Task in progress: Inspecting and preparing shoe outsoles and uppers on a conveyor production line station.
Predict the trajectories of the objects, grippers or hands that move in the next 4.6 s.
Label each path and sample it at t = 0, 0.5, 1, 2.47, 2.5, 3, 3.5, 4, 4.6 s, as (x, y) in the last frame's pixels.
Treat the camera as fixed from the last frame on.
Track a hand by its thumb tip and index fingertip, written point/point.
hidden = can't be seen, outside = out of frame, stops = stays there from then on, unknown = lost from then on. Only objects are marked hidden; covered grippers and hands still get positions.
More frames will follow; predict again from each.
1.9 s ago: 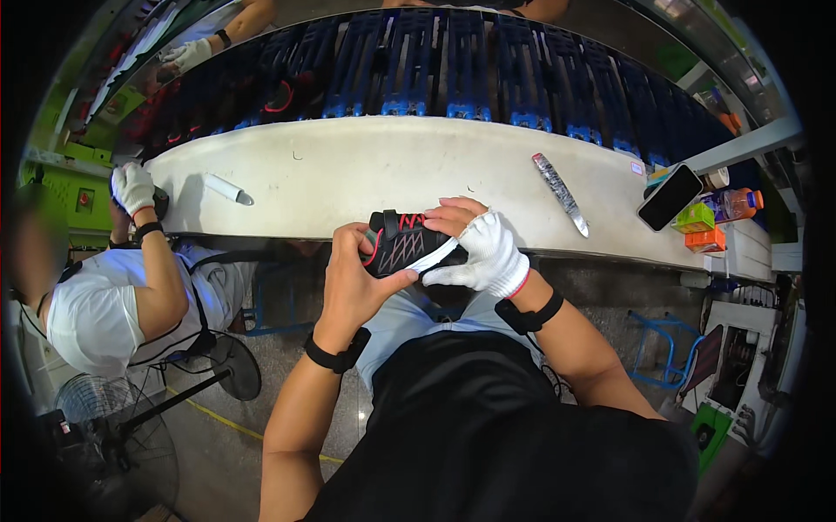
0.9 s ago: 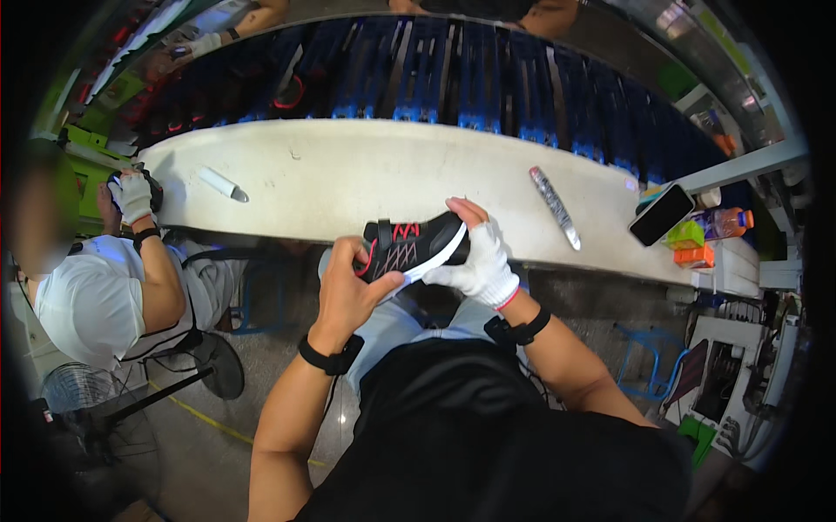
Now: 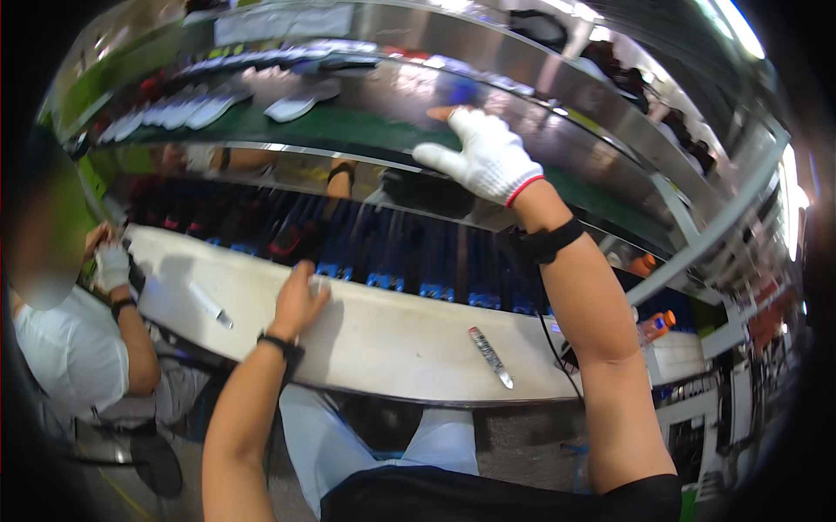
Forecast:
black shoe upper with red laces: (293, 240) (301, 231) (382, 356) (448, 378) (448, 378) (444, 367) (420, 385) (391, 396) (401, 396)
white and black outsole: (300, 100) (300, 100) (317, 98) (437, 414) (438, 414) (424, 406) (396, 416) (380, 420) (384, 423)
left hand: (325, 292)/(312, 269) (301, 255)/(291, 241) (351, 339)/(347, 334) (426, 423)/(404, 413) (426, 424)/(402, 413) (406, 416)/(381, 411) (390, 441)/(378, 382) (357, 435)/(332, 375) (365, 446)/(355, 385)
right hand: (420, 155)/(442, 114) (285, 171)/(299, 132) (270, 157)/(292, 120) (431, 431)/(448, 413) (430, 431)/(449, 413) (413, 422)/(440, 414) (397, 427)/(411, 412) (385, 426)/(396, 410) (394, 423)/(407, 406)

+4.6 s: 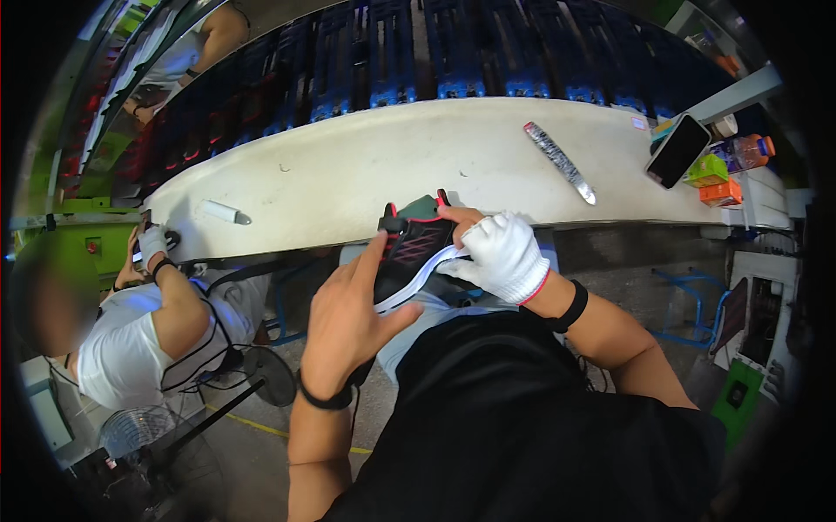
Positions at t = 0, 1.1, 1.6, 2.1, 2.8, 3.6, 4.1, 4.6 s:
black shoe upper with red laces: (413, 245) (489, 220) (420, 214) (387, 191) (484, 216) (389, 240) (400, 231) hidden
white and black outsole: (421, 278) (502, 261) (463, 201) (434, 167) (504, 194) (413, 259) (420, 247) hidden
left hand: (412, 308)/(381, 234) (473, 267)/(456, 239) (421, 252)/(404, 188) (406, 224)/(371, 174) (459, 235)/(457, 188) (397, 271)/(343, 246) (383, 260)/(352, 245) unknown
right hand: (449, 267)/(461, 242) (502, 291)/(514, 249) (449, 247)/(430, 158) (455, 135)/(424, 117) (483, 199)/(464, 142) (416, 269)/(411, 213) (429, 244)/(438, 180) unknown

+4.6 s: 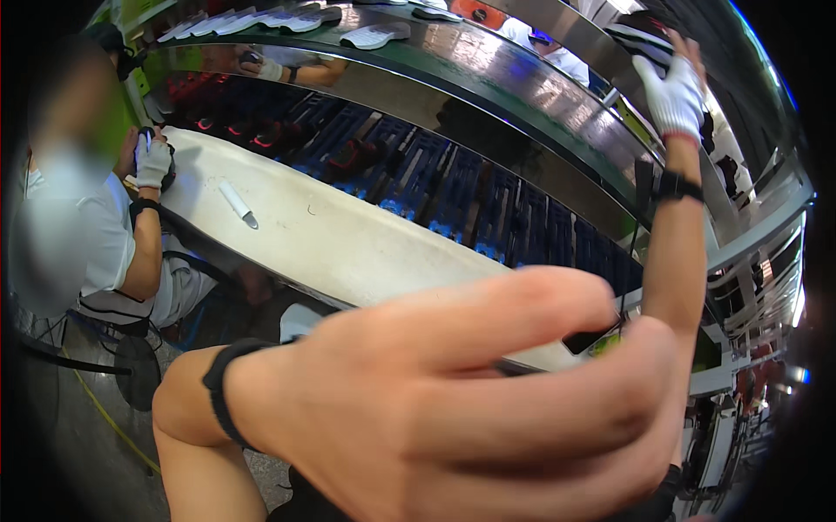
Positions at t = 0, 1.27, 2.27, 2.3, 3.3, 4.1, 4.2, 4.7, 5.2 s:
black shoe upper with red laces: (353, 157) hidden (456, 313) (459, 316) (457, 315) (427, 318) (421, 319) (385, 325) (409, 327)
white and black outsole: (375, 35) (416, 23) (505, 303) (501, 307) (456, 348) (419, 342) (415, 341) (395, 345) (413, 351)
left hand: (572, 435)/(624, 473) (402, 201)/(415, 193) (443, 342)/(461, 321) (443, 341)/(466, 319) (442, 363)/(420, 348) (406, 374)/(412, 305) (400, 373)/(401, 309) (353, 361)/(348, 303) (372, 382)/(391, 312)
right hand: (640, 48)/(670, 29) (366, 88)/(385, 68) (501, 316)/(514, 302) (494, 321)/(505, 306) (444, 367)/(464, 353) (395, 365)/(412, 350) (393, 364)/(410, 348) (390, 362)/(406, 345) (409, 364)/(427, 340)

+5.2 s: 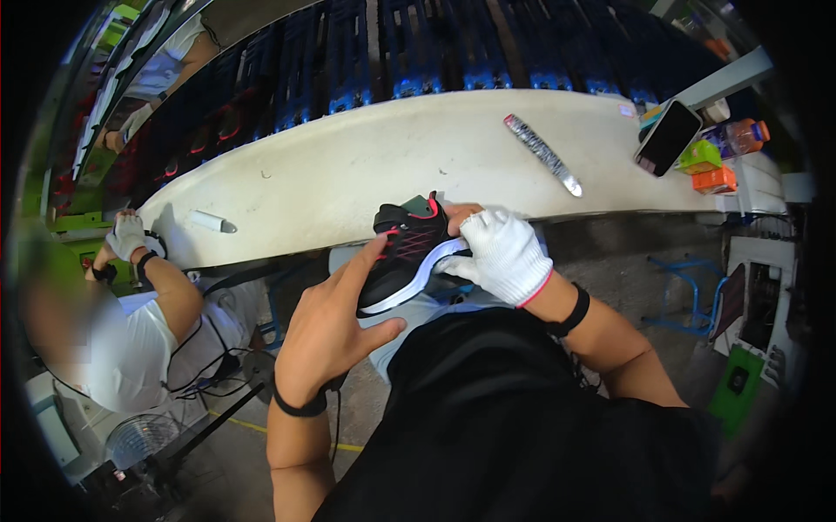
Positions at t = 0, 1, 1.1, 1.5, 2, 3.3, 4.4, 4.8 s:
black shoe upper with red laces: (404, 249) (464, 222) (468, 226) (459, 229) (389, 198) (414, 242) (392, 219) outside
white and black outsole: (418, 281) (487, 271) (486, 276) (478, 257) (424, 171) (436, 267) (407, 239) (408, 86)
left hand: (401, 324)/(380, 236) (476, 285)/(450, 264) (472, 283)/(452, 256) (409, 255)/(404, 220) (408, 235)/(387, 171) (425, 329)/(392, 223) (355, 225)/(345, 230) (342, 188)/(342, 187)
right hand: (451, 268)/(458, 231) (473, 294)/(482, 245) (472, 295)/(480, 254) (585, 195)/(540, 196) (393, 198)/(391, 146) (438, 267)/(435, 196) (414, 249)/(429, 161) (452, 104)/(665, 41)

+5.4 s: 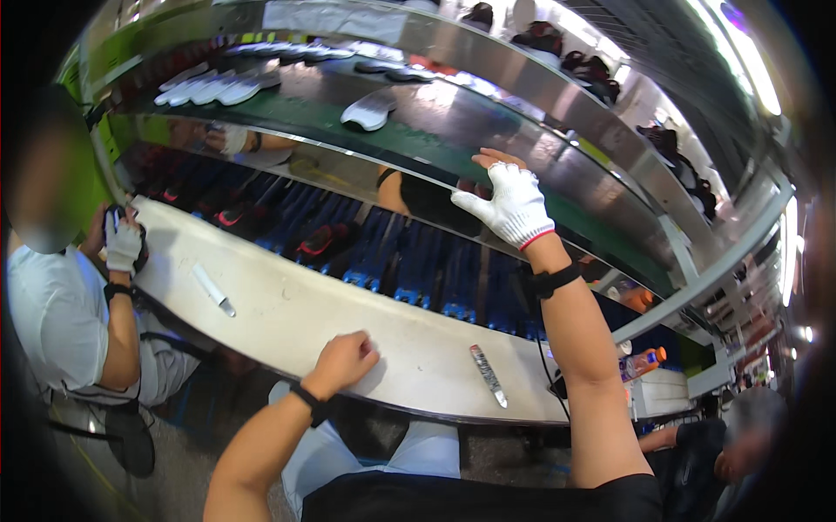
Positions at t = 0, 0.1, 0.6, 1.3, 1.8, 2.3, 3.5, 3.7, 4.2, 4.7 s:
black shoe upper with red laces: (324, 239) (324, 239) (362, 293) (438, 390) (425, 392) (439, 395) (387, 396) (379, 397) (364, 400) (399, 398)
white and black outsole: (370, 108) (370, 108) (370, 108) (424, 134) (490, 397) (454, 424) (404, 417) (395, 416) (380, 419) (407, 423)
left hand: (374, 351)/(364, 351) (378, 322)/(370, 317) (335, 233)/(331, 207) (417, 403)/(446, 380) (407, 416)/(403, 402) (430, 436)/(406, 426) (378, 440)/(374, 382) (367, 430)/(364, 384) (350, 427)/(332, 373) (367, 436)/(385, 393)
right hand: (458, 198)/(479, 161) (428, 191)/(451, 148) (357, 180)/(383, 144) (405, 175)/(420, 159) (496, 397)/(502, 379) (430, 442)/(452, 425) (389, 430)/(402, 415) (389, 430)/(403, 416) (376, 429)/(392, 414) (405, 424)/(434, 403)

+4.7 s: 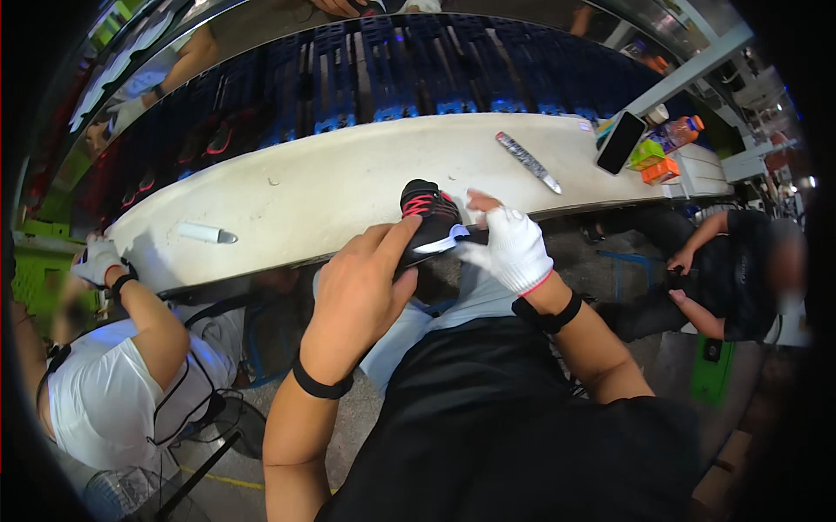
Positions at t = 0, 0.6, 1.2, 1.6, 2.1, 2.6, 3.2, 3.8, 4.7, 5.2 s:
black shoe upper with red laces: (428, 217) (485, 212) (481, 215) (388, 209) (387, 185) (375, 171) (459, 154) (415, 239) (382, 230) (501, 131)
white and black outsole: (447, 240) (499, 246) (488, 248) (430, 210) (419, 167) (412, 162) (471, 145) (448, 265) (399, 247) (517, 174)
left hand: (416, 278)/(411, 218) (485, 252)/(472, 239) (459, 265)/(451, 236) (389, 244)/(375, 185) (404, 217)/(384, 161) (389, 196)/(360, 150) (459, 182)/(431, 137) (453, 303)/(411, 236) (338, 247)/(341, 256) (375, 220)/(354, 183)
right hand: (455, 248)/(476, 212) (481, 264)/(506, 208) (486, 263)/(508, 220) (478, 146)/(449, 160) (390, 185)/(388, 140) (400, 129)/(389, 120) (475, 118)/(435, 112) (441, 250)/(436, 207) (414, 245)/(415, 190) (546, 191)/(582, 108)

